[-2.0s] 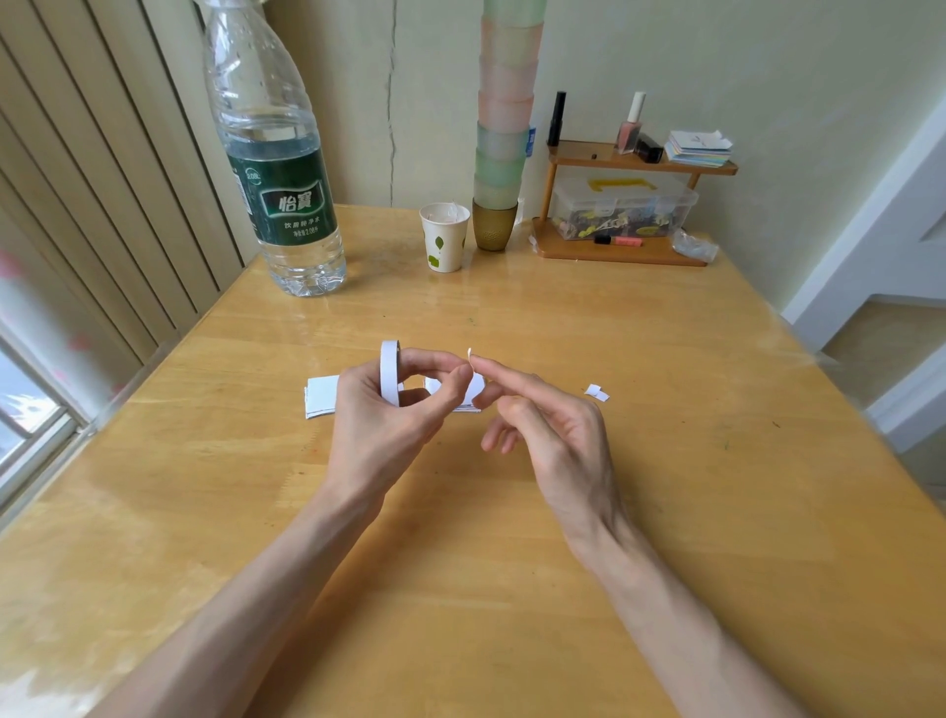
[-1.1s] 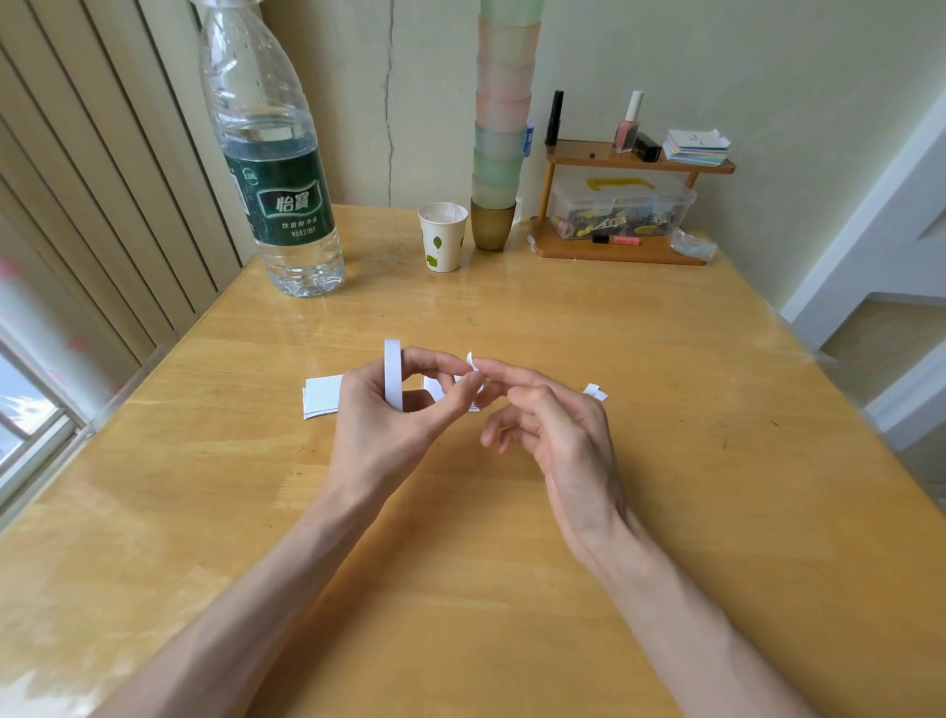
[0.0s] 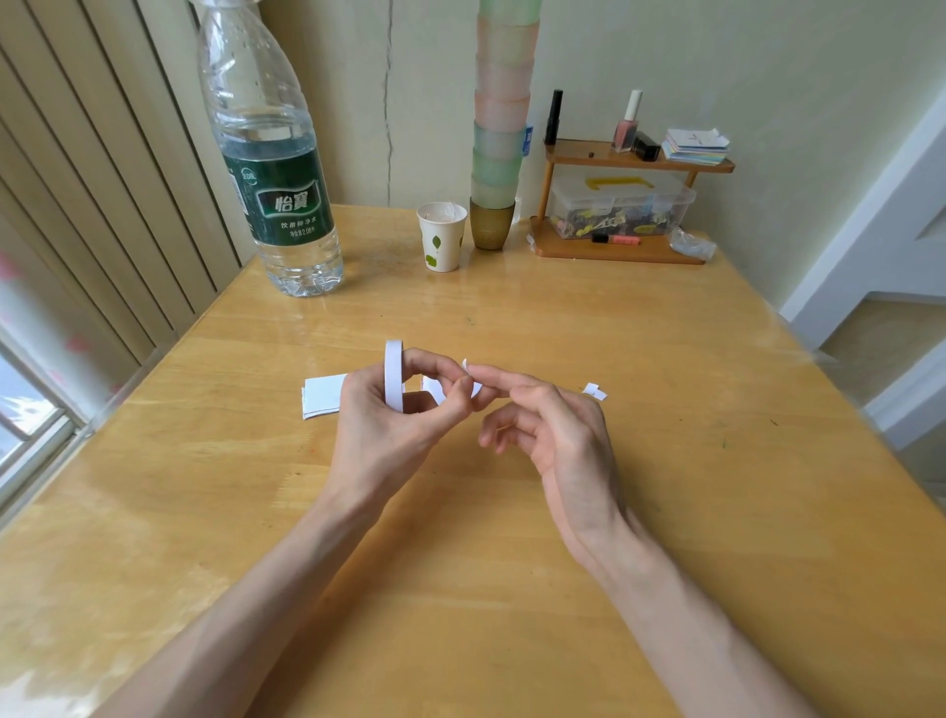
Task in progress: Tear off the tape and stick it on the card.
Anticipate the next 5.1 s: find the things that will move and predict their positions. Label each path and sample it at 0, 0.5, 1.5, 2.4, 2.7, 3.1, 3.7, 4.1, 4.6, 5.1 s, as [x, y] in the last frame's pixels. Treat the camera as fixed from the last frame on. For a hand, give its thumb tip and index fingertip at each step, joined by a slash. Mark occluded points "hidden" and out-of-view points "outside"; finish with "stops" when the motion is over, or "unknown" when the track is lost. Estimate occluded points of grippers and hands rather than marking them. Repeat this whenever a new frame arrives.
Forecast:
small piece of double-sided tape: [466, 366] [471, 366] [496, 373] [498, 373] [479, 366] [470, 360] [467, 357] [464, 360] [487, 374] [495, 383]
left hand: [467, 383]/[459, 394] [471, 381]/[462, 391] [470, 373]/[465, 385] [493, 385]/[481, 393] [476, 379]/[468, 386] [473, 369]/[465, 385] [467, 368]/[469, 382] [464, 371]/[462, 388] [476, 371]/[473, 389] [474, 360]/[465, 390]
right hand: [519, 392]/[470, 375] [529, 386]/[472, 379] [504, 390]/[497, 383] [506, 399]/[492, 381] [503, 408]/[477, 379] [502, 411]/[471, 371] [499, 418]/[469, 362] [499, 418]/[466, 367] [493, 393]/[488, 382] [504, 397]/[498, 398]

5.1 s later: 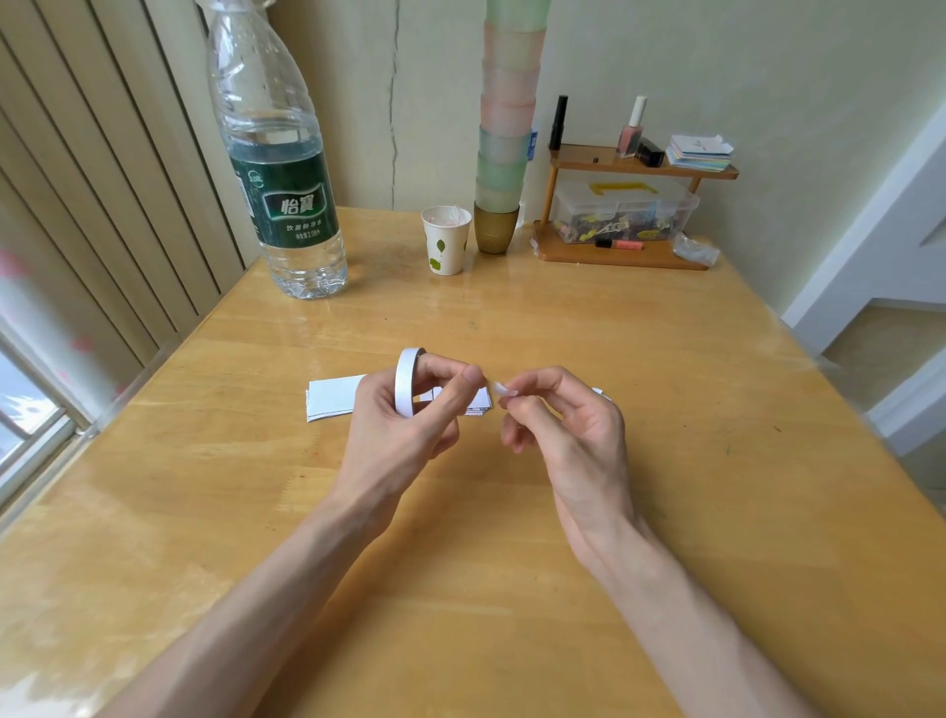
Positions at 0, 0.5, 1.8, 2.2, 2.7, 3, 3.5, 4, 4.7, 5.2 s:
white tape roll: [408, 382] [413, 384] [386, 379] stops
small piece of double-sided tape: [501, 388] [502, 384] [479, 368] stops
left hand: [480, 364]/[471, 395] [483, 374]/[480, 400] [468, 376]/[460, 370] stops
right hand: [510, 402]/[504, 402] [517, 396]/[504, 395] [530, 393]/[474, 384] [527, 396]/[476, 396] [530, 395]/[478, 393] [528, 395]/[476, 388] stops

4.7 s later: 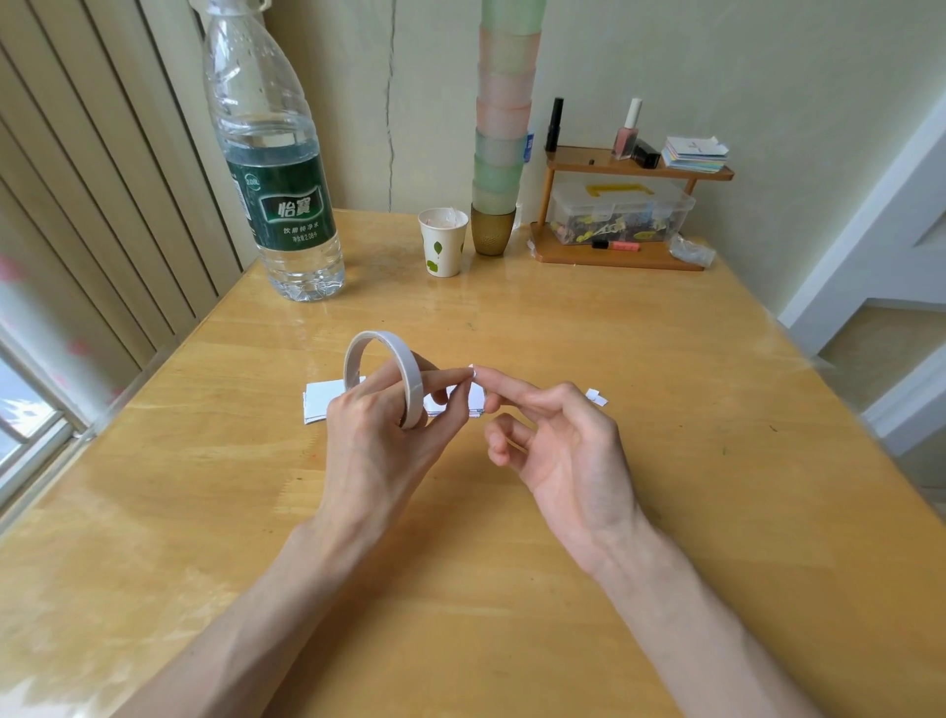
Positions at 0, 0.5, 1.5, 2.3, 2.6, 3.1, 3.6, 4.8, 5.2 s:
left hand: [459, 379]/[463, 375] [462, 379]/[457, 372] [461, 378]/[462, 374] [455, 378]/[457, 374] [460, 382]/[457, 375] [455, 385]/[456, 383] [455, 383]/[451, 382] stops
right hand: [523, 397]/[469, 386] [527, 395]/[469, 386] [522, 398]/[465, 384] [525, 398]/[468, 385] [525, 396]/[468, 382] [522, 398]/[466, 388] [514, 401]/[462, 388] [468, 437]/[455, 377] [481, 425]/[458, 376]

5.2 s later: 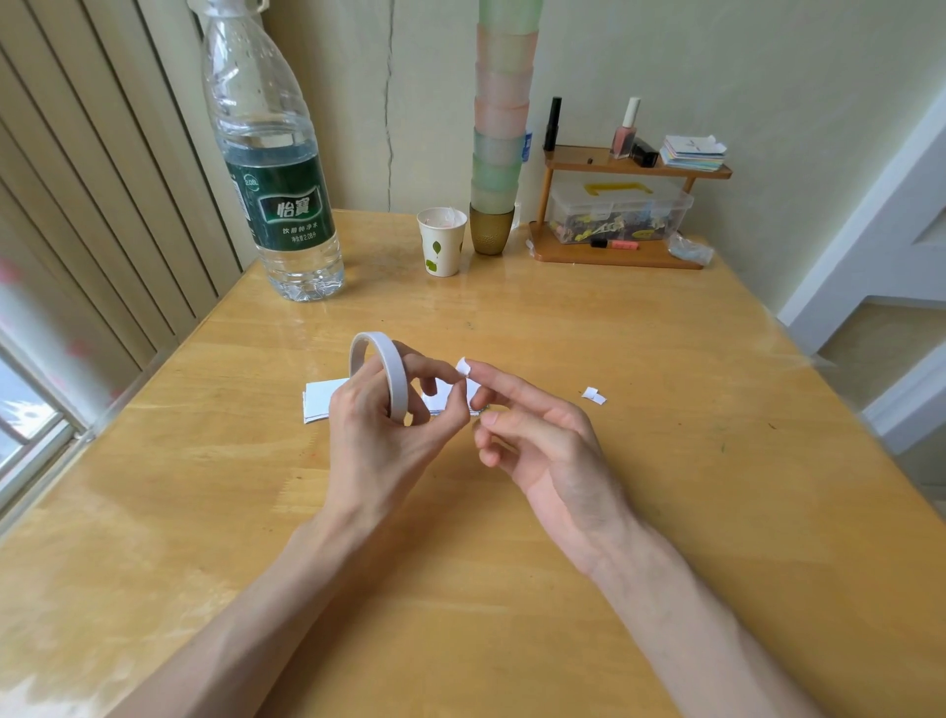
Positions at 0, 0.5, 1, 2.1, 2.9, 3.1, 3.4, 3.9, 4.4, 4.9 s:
left hand: [455, 386]/[448, 388] [468, 374]/[455, 374] [458, 373]/[454, 370] [449, 368]/[450, 373] [452, 370]/[454, 374] [461, 370]/[454, 368] [456, 368]/[458, 368] [463, 374]/[462, 370] [466, 372]/[458, 366] [453, 381]/[446, 391]

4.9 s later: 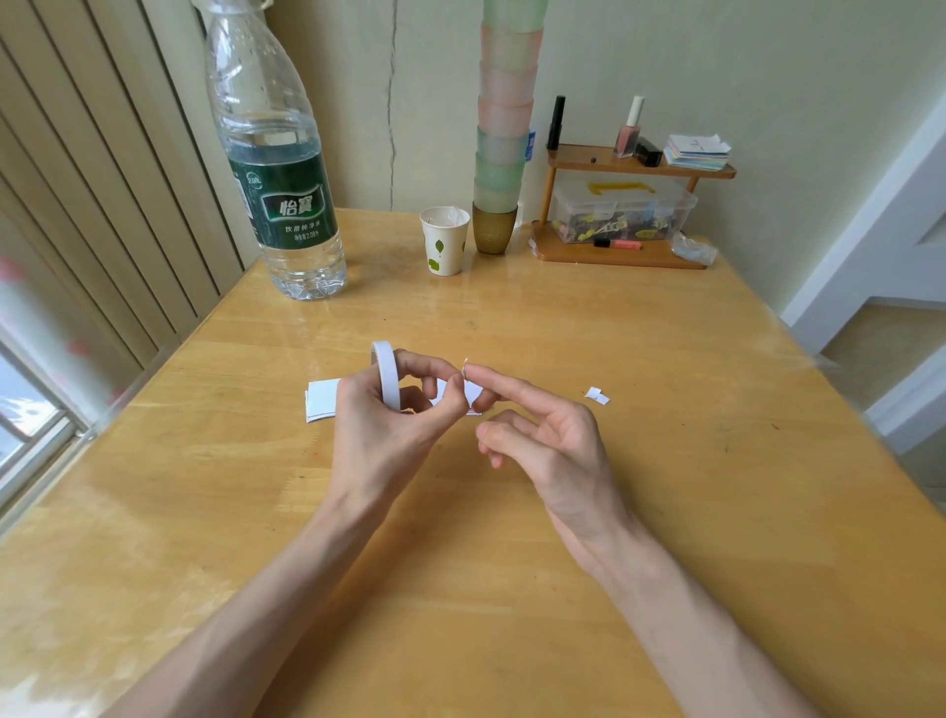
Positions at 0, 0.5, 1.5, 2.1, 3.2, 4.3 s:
white tape roll: [386, 375] [384, 376] [402, 385] [367, 372] [362, 372] [406, 384]
small piece of double-sided tape: [464, 367] [488, 369] [593, 367] [493, 348] [470, 403] [484, 394]
white tape backing scrap: hidden [464, 372] [587, 400] hidden hidden hidden
cartoon card with white back: [457, 394] [457, 394] [457, 394] [457, 394] [489, 466] [489, 467]
left hand: [456, 381]/[449, 391] [451, 382]/[453, 391] [469, 372]/[469, 390] [414, 349]/[431, 356] [410, 358]/[428, 359] [480, 395]/[477, 396]
right hand: [487, 435]/[466, 376] [509, 403]/[488, 382] [601, 402]/[589, 366] [492, 403]/[490, 344] [489, 452]/[470, 402] [503, 422]/[482, 405]

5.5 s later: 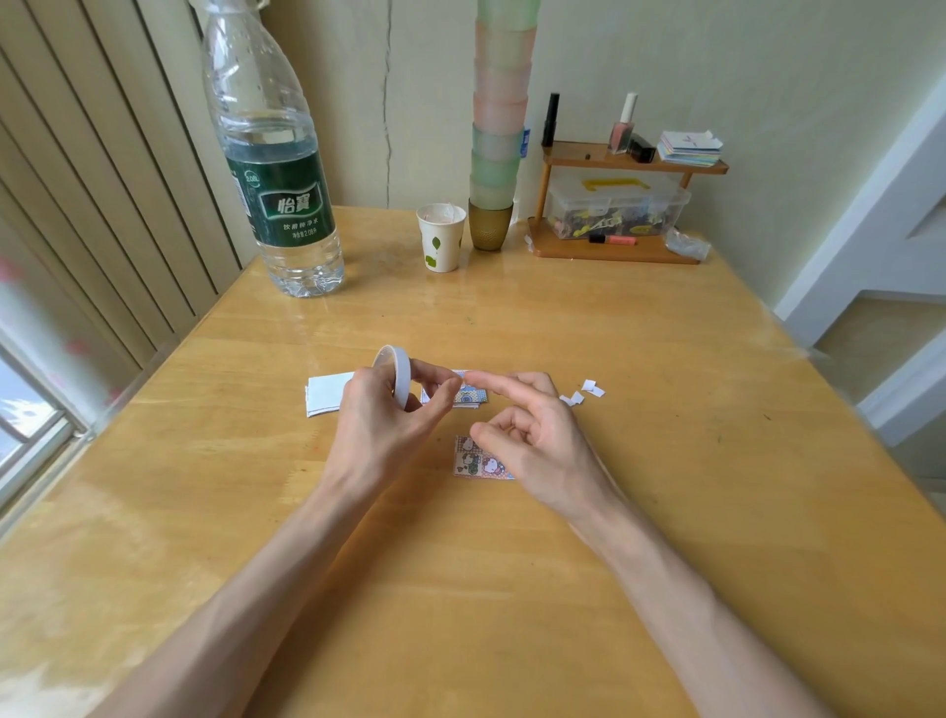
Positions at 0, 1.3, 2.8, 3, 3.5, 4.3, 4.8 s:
white tape roll: [393, 376] [425, 395] [412, 392] [414, 393] [427, 408] [408, 408] [407, 409]
small piece of double-sided tape: [461, 376] [490, 400] [486, 445] [486, 447] [485, 447] hidden hidden
left hand: [453, 379]/[446, 391] [480, 397]/[476, 411] [453, 426]/[461, 414] [451, 429]/[462, 417] [473, 444]/[473, 434] [483, 448]/[470, 433] [482, 448]/[469, 432]
right hand: [479, 426]/[465, 376] [494, 403]/[494, 402] [494, 438]/[490, 447] [485, 442]/[485, 452] [490, 445]/[488, 457] [502, 433]/[488, 450] [505, 416]/[499, 437]

